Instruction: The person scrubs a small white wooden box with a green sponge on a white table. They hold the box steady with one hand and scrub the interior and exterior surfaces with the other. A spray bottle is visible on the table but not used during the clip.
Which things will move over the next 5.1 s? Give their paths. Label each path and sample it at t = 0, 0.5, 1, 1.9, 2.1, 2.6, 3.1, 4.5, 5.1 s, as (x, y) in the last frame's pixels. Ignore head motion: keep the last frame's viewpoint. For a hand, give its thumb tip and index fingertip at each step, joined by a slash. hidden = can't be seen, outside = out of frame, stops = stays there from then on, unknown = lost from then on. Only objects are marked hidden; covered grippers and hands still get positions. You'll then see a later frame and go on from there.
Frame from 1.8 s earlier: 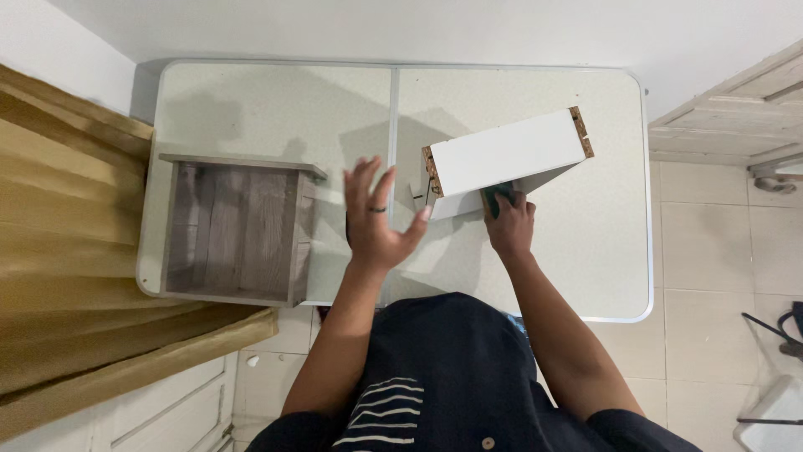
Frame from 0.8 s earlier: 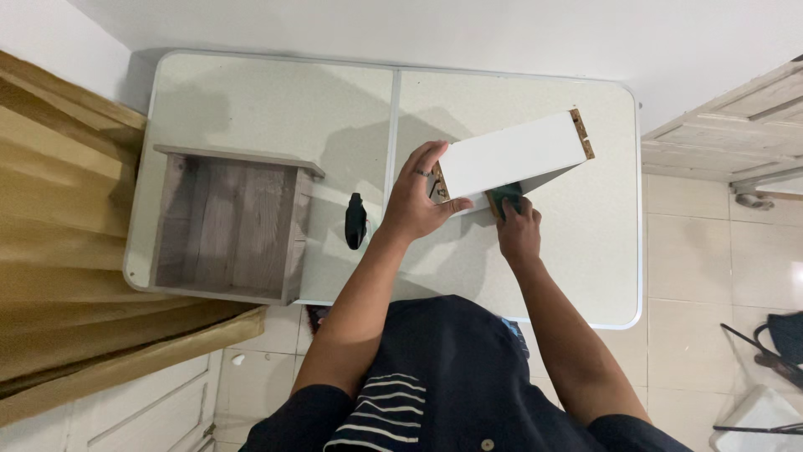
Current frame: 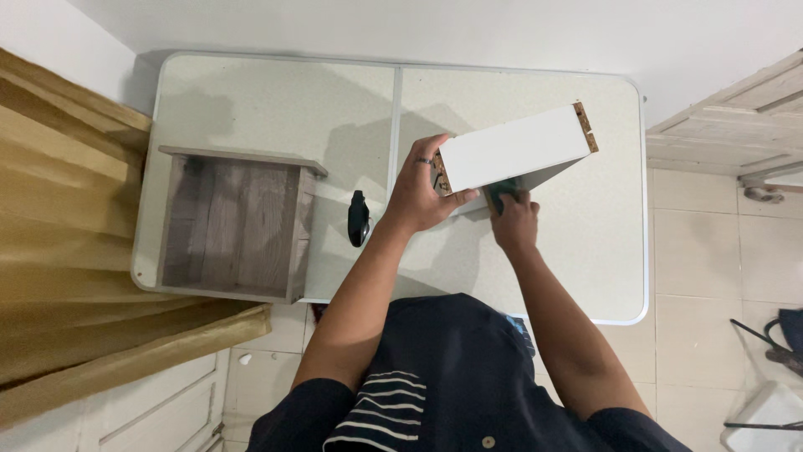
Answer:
white wooden box: (512, 156) (513, 156) (513, 158) (512, 154) (509, 156) (509, 156) (496, 154) stops
green sponge: (501, 195) (463, 215) (454, 217) (468, 210) (459, 224) (475, 209) (493, 201) (503, 202) (495, 199)
left hand: (478, 193)/(446, 134) (480, 193)/(448, 136) (481, 195)/(447, 138) (479, 195)/(444, 141) (476, 197)/(443, 141) (477, 198)/(443, 140) (465, 178)/(431, 118) (462, 167)/(428, 122) (465, 166)/(429, 125)
right hand: (493, 211)/(500, 194) (453, 228)/(457, 208) (444, 234)/(447, 210) (458, 220)/(464, 200) (455, 244)/(455, 220) (471, 234)/(472, 209) (487, 227)/(494, 205) (499, 224)/(508, 207) (493, 223)/(498, 209)

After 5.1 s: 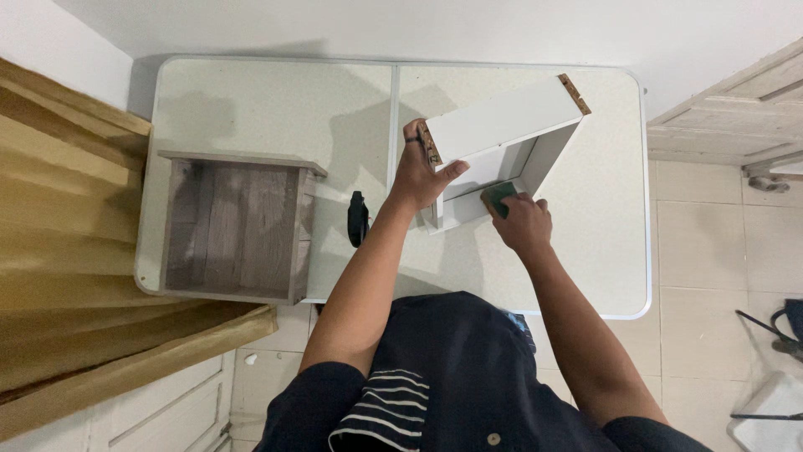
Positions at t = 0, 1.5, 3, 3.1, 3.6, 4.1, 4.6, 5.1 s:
green sponge: (499, 197) (458, 209) (460, 208) (458, 212) (469, 208) (480, 206) (495, 203) (509, 203)
right hand: (497, 220)/(503, 207) (453, 236)/(455, 218) (460, 234)/(463, 211) (458, 241)/(460, 220) (468, 235)/(471, 215) (478, 228)/(483, 211) (497, 226)/(500, 212) (508, 227)/(512, 209)

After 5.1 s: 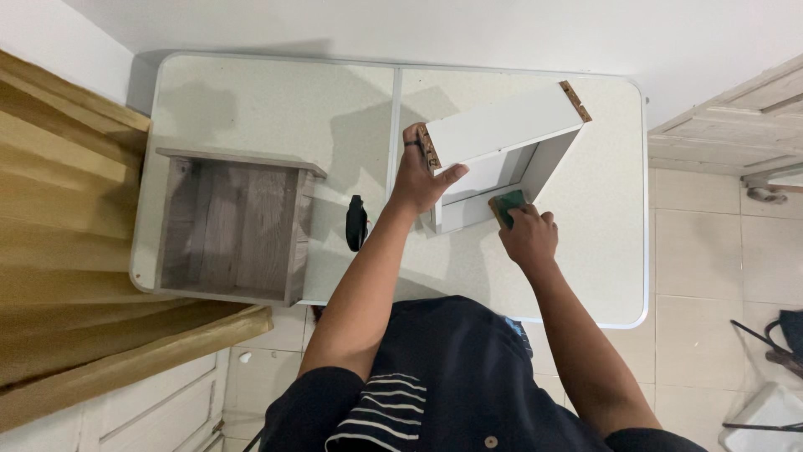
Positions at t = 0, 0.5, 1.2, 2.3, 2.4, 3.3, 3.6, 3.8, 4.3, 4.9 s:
green sponge: (508, 207) (514, 204) (502, 195) (489, 216) (489, 209) (477, 210) (459, 225) (465, 215) (457, 212) (460, 210)
right hand: (506, 232)/(511, 213) (511, 224)/(519, 211) (498, 220)/(501, 200) (488, 235)/(493, 220) (485, 225)/(490, 215) (476, 232)/(480, 215) (460, 253)/(460, 231) (464, 241)/(466, 224) (452, 235)/(455, 220) (456, 235)/(457, 215)

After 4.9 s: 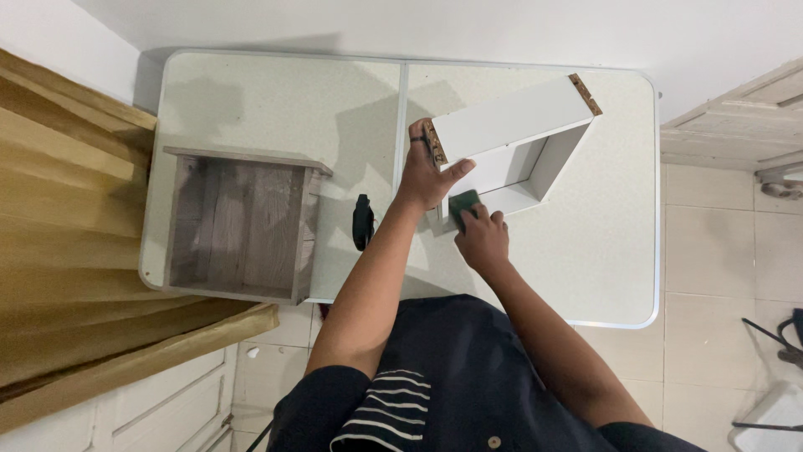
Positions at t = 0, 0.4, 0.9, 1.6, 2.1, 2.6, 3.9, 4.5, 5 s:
green sponge: (464, 208) (468, 207) (480, 203) (500, 212) (522, 204) (523, 204) (479, 215) (519, 212) (479, 225)
right hand: (460, 234)/(461, 214) (465, 230)/(470, 211) (478, 226)/(482, 204) (504, 236)/(507, 217) (519, 222)/(526, 209) (521, 222)/(527, 209) (487, 239)/(484, 220) (508, 219)/(524, 218) (485, 247)/(488, 229)

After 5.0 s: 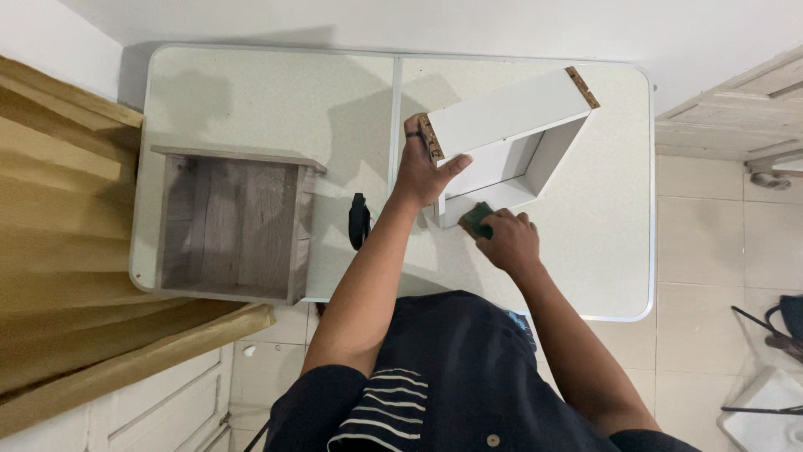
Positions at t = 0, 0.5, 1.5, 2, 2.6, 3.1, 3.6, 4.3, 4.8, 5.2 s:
green sponge: (477, 221) (462, 222) (458, 210) (470, 205) (493, 208) (518, 198) (515, 194) (472, 217) (472, 207) (471, 210)
right hand: (483, 243)/(486, 225) (465, 249)/(466, 226) (457, 236)/(457, 214) (474, 233)/(475, 211) (497, 234)/(502, 214) (516, 218)/(526, 204) (516, 215)/(523, 198) (493, 222)/(481, 216) (465, 235)/(479, 212) (462, 240)/(474, 211)

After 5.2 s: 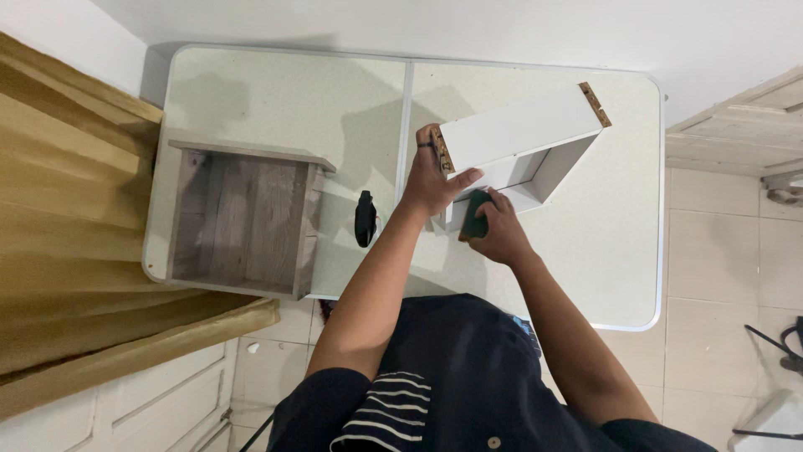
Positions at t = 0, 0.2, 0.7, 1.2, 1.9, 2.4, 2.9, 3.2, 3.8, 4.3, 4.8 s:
green sponge: (476, 216) (467, 235) (465, 228) (489, 200) (473, 204) (486, 198) (485, 199) (482, 211) (504, 202) (514, 195) (515, 194)
right hand: (467, 245)/(479, 217) (472, 261)/(474, 237) (474, 252)/(465, 233) (471, 221)/(496, 198) (454, 223)/(477, 202) (471, 217)/(488, 200) (464, 214)/(486, 205) (471, 238)/(486, 223) (486, 222)/(511, 213) (489, 205)/(514, 198) (485, 199)/(517, 193)

